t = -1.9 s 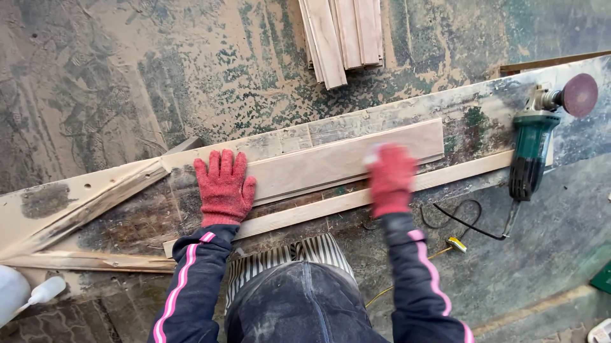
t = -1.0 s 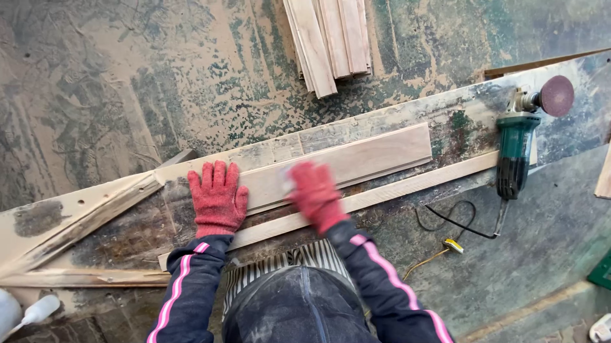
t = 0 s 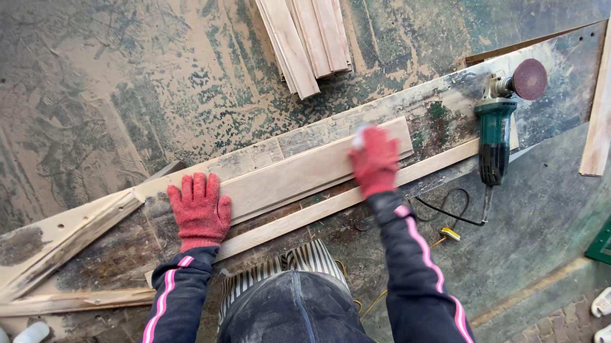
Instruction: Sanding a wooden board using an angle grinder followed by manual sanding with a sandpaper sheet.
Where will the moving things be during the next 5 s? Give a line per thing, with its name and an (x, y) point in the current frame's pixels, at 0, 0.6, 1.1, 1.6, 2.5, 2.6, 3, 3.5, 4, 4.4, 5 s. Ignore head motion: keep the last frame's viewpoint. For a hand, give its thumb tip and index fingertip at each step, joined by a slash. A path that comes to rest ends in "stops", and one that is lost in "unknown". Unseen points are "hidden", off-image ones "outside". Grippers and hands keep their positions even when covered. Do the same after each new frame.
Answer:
small folded sandpaper sheet: (364, 137) (329, 152) (361, 139) (401, 124) (360, 163) (362, 162) (356, 162) (326, 169) (335, 150) (381, 142) (355, 167)
right hand: (348, 147)/(365, 125) (305, 166)/(325, 137) (344, 152)/(362, 128) (384, 136)/(403, 119) (340, 182)/(362, 162) (340, 178)/(361, 157) (340, 182)/(354, 160) (305, 188)/(320, 164) (324, 162)/(333, 149) (368, 154)/(380, 137) (356, 191)/(346, 170)

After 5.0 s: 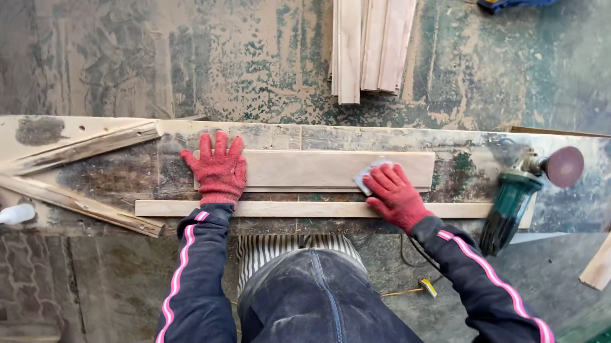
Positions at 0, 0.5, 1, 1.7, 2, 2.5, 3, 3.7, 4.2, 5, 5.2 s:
small folded sandpaper sheet: (371, 176) (384, 168) (384, 167) (362, 170) (370, 166) (426, 174) (407, 159) (395, 152) (416, 151) (370, 166) (412, 153)
left hand: (243, 160)/(240, 141) (246, 165)/(242, 146) (247, 162)/(244, 143) (235, 161)/(231, 140) (231, 159)/(228, 138) (232, 158)/(228, 139) (297, 161)/(293, 143) stops
right hand: (363, 201)/(362, 177) (383, 195)/(379, 170) (371, 187)/(382, 164) (335, 176)/(358, 162) (357, 165)/(371, 156) (400, 174)/(422, 169) (396, 158)/(408, 162) (384, 154)/(392, 150) (406, 148)/(414, 153) (364, 165)/(378, 157) (403, 155)/(416, 150)

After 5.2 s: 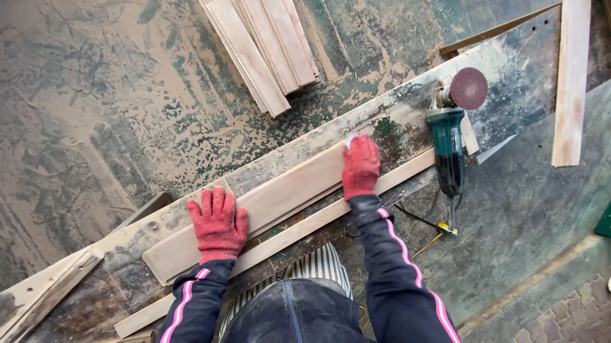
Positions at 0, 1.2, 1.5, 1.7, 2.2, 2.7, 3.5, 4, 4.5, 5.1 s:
wide grooved wooden board: (262, 207) (264, 208) (260, 209) (262, 206) (260, 213) (261, 217) stops
small folded sandpaper sheet: (352, 142) (331, 155) (347, 146) (345, 172) (354, 147) (353, 145) (354, 165) (376, 156) (362, 156) (384, 165)
left hand: (242, 209)/(232, 195) (243, 211)/(231, 197) (240, 211)/(228, 196) (242, 211)/(231, 198) (242, 214)/(234, 200) (246, 214)/(236, 202) (278, 201)/(269, 183) stops
right hand: (345, 148)/(355, 138) (324, 159)/(337, 148) (339, 156)/(353, 141) (337, 185)/(346, 169) (348, 161)/(355, 142) (346, 162)/(349, 144) (356, 175)/(352, 162) (377, 160)/(381, 163) (363, 166)/(366, 168) (382, 171)/(386, 175)

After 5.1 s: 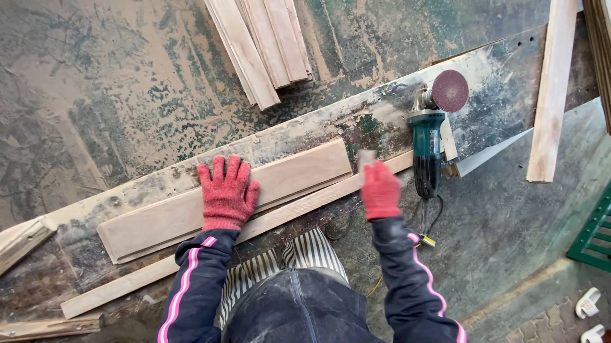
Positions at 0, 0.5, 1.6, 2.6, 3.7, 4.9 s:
wide grooved wooden board: (230, 200) (228, 198) (226, 195) (208, 214) (211, 214) (205, 220)
small folded sandpaper sheet: (367, 160) (341, 139) (298, 161) (251, 193) (293, 168) (254, 199)
left hand: (255, 182)/(246, 164) (254, 176)/(242, 160) (245, 174)/(238, 158) (156, 227)/(131, 210) (159, 229)/(134, 214) (153, 234)/(128, 219)
right hand: (364, 166)/(368, 170) (337, 149)/(340, 143) (297, 170)/(297, 161) (254, 195)/(257, 180) (287, 175)/(291, 167) (249, 208)/(249, 195)

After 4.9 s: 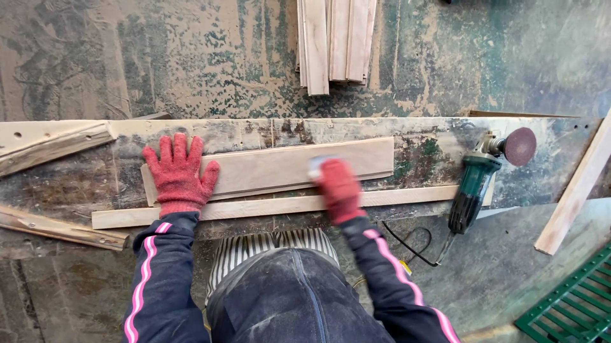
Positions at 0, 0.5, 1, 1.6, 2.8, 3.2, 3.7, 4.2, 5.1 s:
wide grooved wooden board: (270, 170) (285, 180) (280, 180) (273, 180) (269, 178) (283, 178) (342, 180) (332, 175) (324, 200)
small folded sandpaper sheet: (321, 168) (322, 183) (327, 181) (281, 195) (280, 176) (319, 173) (367, 170) (362, 164) hidden
left hand: (216, 164)/(198, 139) (215, 176)/(187, 157) (204, 173)/(186, 157) (200, 170)/(182, 151) (181, 169)/(163, 149) (185, 171)/(165, 152) (247, 212)/(221, 159) (240, 206)/(214, 156) (173, 178)/(208, 163)
right hand: (312, 175)/(318, 163) (321, 205)/(320, 181) (326, 208)/(318, 173) (291, 218)/(268, 187) (280, 205)/(270, 165) (315, 195)/(343, 159) (344, 174)/(378, 161) (348, 167)/(375, 153) (326, 191)/(355, 168)

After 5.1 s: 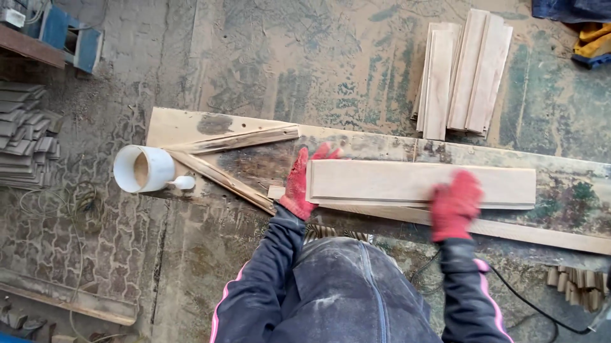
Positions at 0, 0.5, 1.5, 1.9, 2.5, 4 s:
small folded sandpaper sheet: hidden hidden (372, 174) (325, 187) (348, 183) (363, 176)
left hand: (302, 149)/(327, 144) (303, 149)/(334, 142) (322, 170)/(343, 156) (341, 194)/(347, 169) (308, 169)/(336, 155) (301, 166)/(335, 153)
right hand: (420, 186)/(451, 168) (321, 212)/(340, 169) (366, 192)/(379, 168) (316, 205)/(323, 179) (343, 198)/(348, 174) (357, 192)/(362, 170)

